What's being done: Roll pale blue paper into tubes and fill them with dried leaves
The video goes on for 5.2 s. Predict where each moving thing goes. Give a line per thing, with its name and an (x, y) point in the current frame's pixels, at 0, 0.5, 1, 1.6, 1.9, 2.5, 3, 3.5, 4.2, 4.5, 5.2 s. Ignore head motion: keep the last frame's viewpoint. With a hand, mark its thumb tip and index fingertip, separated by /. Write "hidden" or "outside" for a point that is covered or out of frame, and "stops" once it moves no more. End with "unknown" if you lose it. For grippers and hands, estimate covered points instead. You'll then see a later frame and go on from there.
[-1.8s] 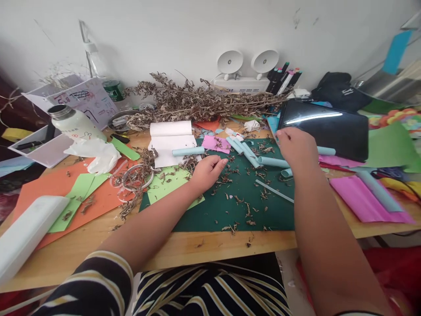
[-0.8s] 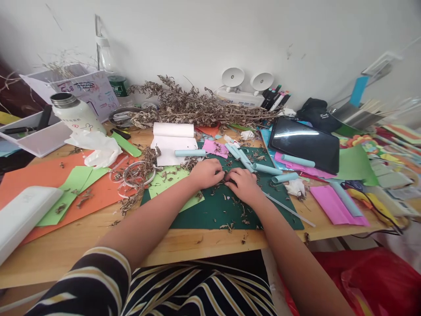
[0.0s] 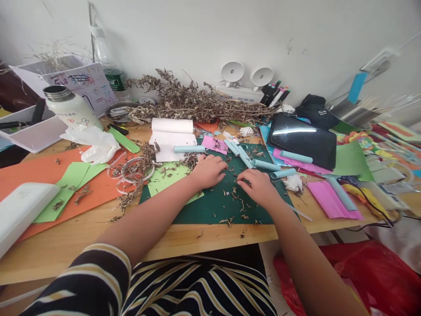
left hand: (226, 176)/(225, 172) (235, 176)/(234, 179) (233, 169)/(231, 173) (235, 170)/(233, 174) (233, 167)/(230, 170) (237, 171)/(234, 176) (241, 185)/(236, 186) (237, 198)/(238, 193) (230, 229)/(236, 204) (237, 215)/(234, 206) (240, 179)/(236, 181)
right hand: (239, 182)/(237, 183) (240, 182)/(239, 180) (253, 186)/(250, 184) (249, 188)/(251, 198) (253, 192)/(247, 188) (248, 188)/(247, 194) (280, 207)/(274, 205) (271, 188)/(265, 173) (246, 214)/(245, 205) (254, 210)/(249, 203) (251, 208)/(245, 204)

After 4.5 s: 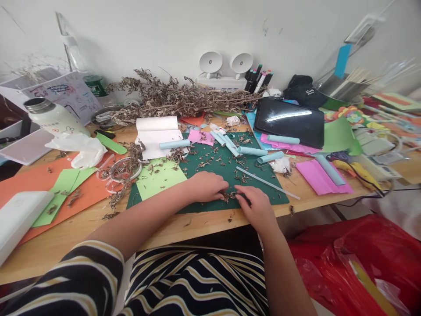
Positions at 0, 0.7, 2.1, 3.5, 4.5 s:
long dried leafy stem: hidden hidden (180, 27) (196, 51) (231, 93)
left hand: (223, 201)/(221, 193) (221, 167)/(219, 169) (165, 57)/(162, 58) (218, 121)/(211, 104) (241, 175)/(241, 167)
right hand: (240, 195)/(235, 189) (237, 193)/(232, 190) (266, 197)/(260, 191) (257, 120)/(254, 136) (267, 162)/(259, 173)

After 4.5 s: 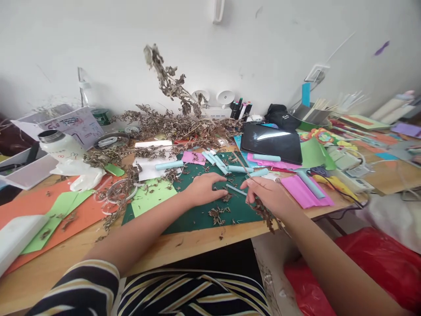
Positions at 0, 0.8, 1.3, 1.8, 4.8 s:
long dried leafy stem: (214, 126) (159, 116) (135, 113) (186, 134) (284, 195)
left hand: (228, 192)/(229, 184) (172, 117)/(182, 137) (133, 107)/(152, 123) (202, 134)/(209, 147) (206, 207)/(221, 189)
right hand: (247, 179)/(243, 189) (225, 205)/(235, 218) (225, 197)/(218, 189) (280, 200)/(291, 175) (353, 301)/(350, 306)

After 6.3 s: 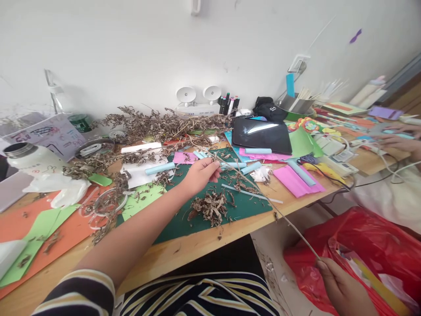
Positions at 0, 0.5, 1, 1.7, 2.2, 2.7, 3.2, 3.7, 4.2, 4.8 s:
long dried leafy stem: (263, 197) (265, 201) (297, 165) (173, 113) (141, 142) hidden hidden hidden hidden hidden
bunch of dried leafy stems: hidden hidden hidden hidden hidden (127, 129) (40, 55) (160, 137) (186, 167) (214, 162)
left hand: (218, 163)/(218, 172) (213, 174)/(212, 183) (191, 168)/(192, 173) (210, 221)/(217, 205) (160, 159)/(162, 158) (145, 133)/(149, 132) (35, 39)/(41, 57) (140, 144)/(149, 147) (187, 152)/(185, 153) (217, 139)/(213, 132)
right hand: (316, 263)/(315, 269) (316, 254)/(320, 268) (331, 246)/(332, 254) (235, 140)/(234, 137) (237, 174)/(231, 167) (297, 225)/(290, 214) (230, 157)/(224, 155) (256, 137)/(250, 140) (264, 153)/(258, 150) (276, 164)/(276, 164)

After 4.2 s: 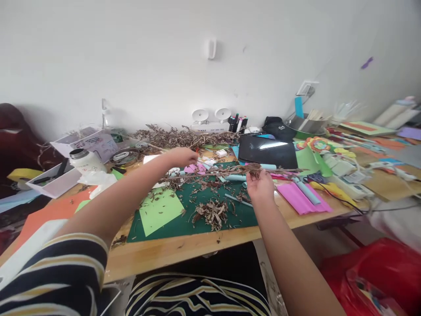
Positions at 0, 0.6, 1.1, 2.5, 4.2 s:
bunch of dried leafy stems: (194, 175) (217, 172) (171, 152) (149, 145) (104, 152)
left hand: (195, 162)/(194, 163) (219, 154)/(217, 147) (176, 150)/(189, 152) (175, 140)/(172, 153) (65, 146)/(78, 155)
right hand: (263, 167)/(258, 165) (273, 178)/(273, 178) (268, 183)/(266, 182) (187, 165)/(190, 151) (265, 178)/(274, 190)

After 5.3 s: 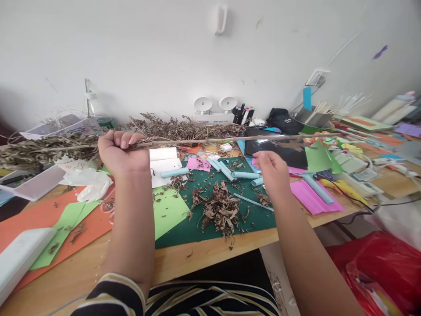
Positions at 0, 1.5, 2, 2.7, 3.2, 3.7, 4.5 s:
bunch of dried leafy stems: (135, 142) (142, 147) (151, 140) (174, 149) (188, 140) (185, 150) (206, 165)
left hand: (114, 129)/(111, 145) (118, 131)/(113, 146) (122, 137)/(120, 146) (177, 136)/(179, 144) (261, 169)/(254, 179) (210, 146)/(198, 165) (206, 147)/(201, 158)
right hand: (263, 152)/(257, 155) (246, 184)/(252, 188) (275, 177)/(269, 187) (256, 179)/(255, 181) (253, 187)/(255, 194) (263, 211)/(273, 223) (281, 235)/(290, 248)

